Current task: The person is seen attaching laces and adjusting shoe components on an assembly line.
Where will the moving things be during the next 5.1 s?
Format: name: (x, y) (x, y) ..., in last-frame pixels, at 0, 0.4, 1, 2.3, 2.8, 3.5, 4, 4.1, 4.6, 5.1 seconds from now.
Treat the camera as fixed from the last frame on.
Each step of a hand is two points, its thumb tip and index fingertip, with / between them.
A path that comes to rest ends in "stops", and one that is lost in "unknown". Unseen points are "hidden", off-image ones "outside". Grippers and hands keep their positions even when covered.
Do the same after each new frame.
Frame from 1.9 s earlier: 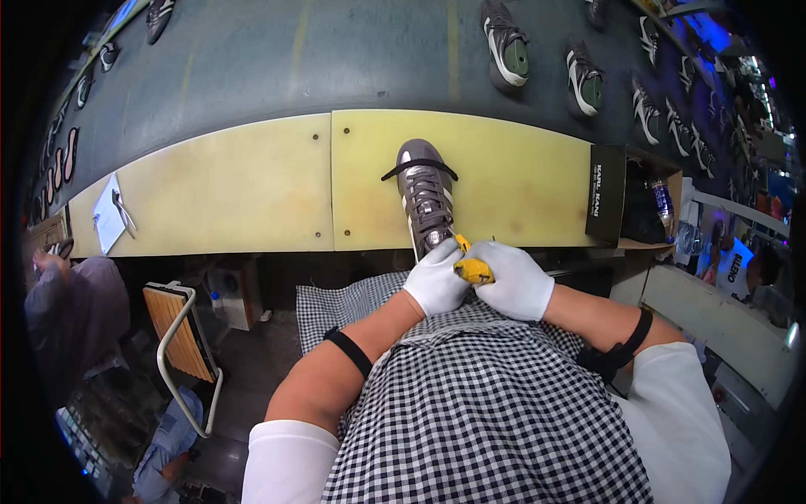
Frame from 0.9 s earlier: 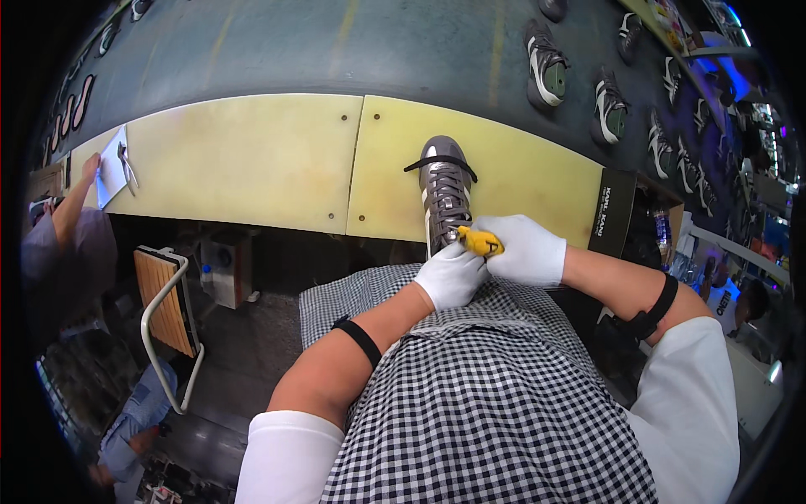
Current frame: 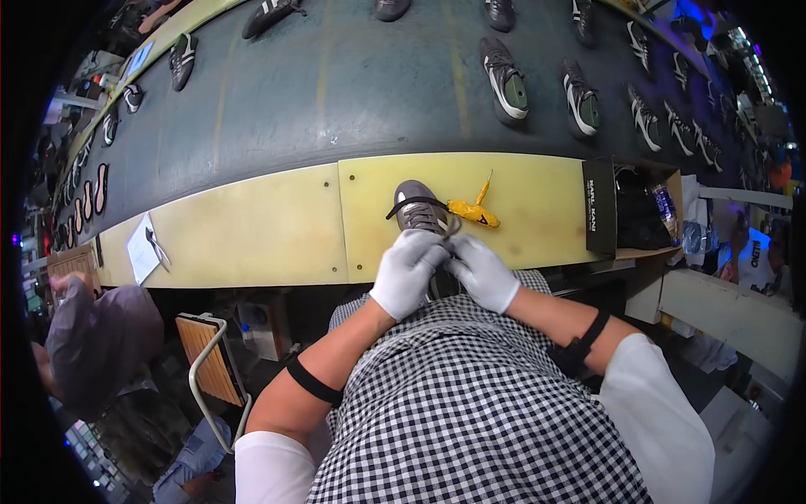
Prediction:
grey sneaker with white stripes: (422, 229) (422, 228) (425, 238) (424, 235) (421, 234) (416, 238) (421, 236) (422, 236) (428, 243) (475, 273)
left hand: (435, 248)/(439, 241) (409, 246)/(399, 275) (422, 215)/(423, 211) (401, 268)/(391, 237) (405, 255)/(403, 255) (412, 242)/(401, 247) (423, 256)/(424, 262) (423, 260)/(421, 266) (413, 283)/(407, 265) (382, 268)/(384, 262)
right hand: (454, 259)/(446, 250) (439, 240)/(430, 250) (424, 233)/(421, 238) (456, 248)/(450, 227) (447, 247)/(446, 244) (431, 245)/(417, 245) (430, 252)/(422, 250) (430, 251)/(424, 250) (446, 300)/(460, 255) (505, 307)/(483, 284)

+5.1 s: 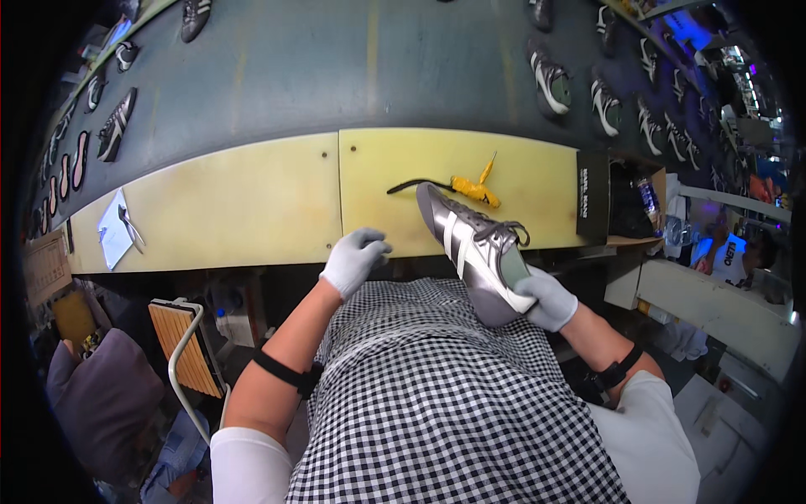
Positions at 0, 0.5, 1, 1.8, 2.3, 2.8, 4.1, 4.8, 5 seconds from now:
grey sneaker with white stripes: (476, 253) (465, 64) (501, 59) stops
grey sneaker with white stripes: (116, 123) (116, 123) (116, 123) (116, 117) (119, 93) (437, 183) (446, 226) (461, 221) (457, 220)
left hand: (382, 247)/(382, 241) (294, 273)/(297, 265) (210, 226)/(216, 222) (134, 133)/(128, 136) (162, 124)/(166, 113) (371, 199)/(361, 164) (431, 253)/(429, 231) (425, 238)/(418, 234) (423, 239)/(417, 233)
right hand: (515, 287)/(489, 264) (495, 93)/(486, 90) (370, 188)/(366, 188) (313, 155)/(321, 156) (211, 136)/(220, 97) (456, 249)/(444, 220) (446, 244)/(441, 243) (446, 224)/(442, 213) (441, 230)/(439, 224)

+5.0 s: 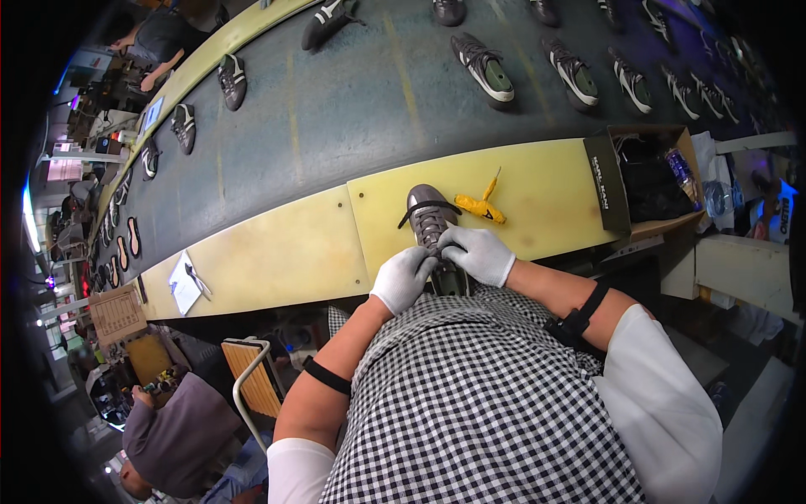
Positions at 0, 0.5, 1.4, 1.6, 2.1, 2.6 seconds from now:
yellow T-handled hook tool: (481, 205) (481, 205) (475, 207) (483, 247) (458, 239) (475, 277)
left hand: (432, 261)/(429, 257) (380, 243)/(387, 265) (483, 281)/(478, 282) (483, 288)/(479, 287) (483, 290)/(486, 282) (485, 291)/(487, 282)
right hand: (445, 251)/(444, 245) (449, 248)/(440, 231) (486, 222)/(487, 199) (483, 264)/(477, 243) (463, 261)/(460, 251) (482, 285)/(473, 274)

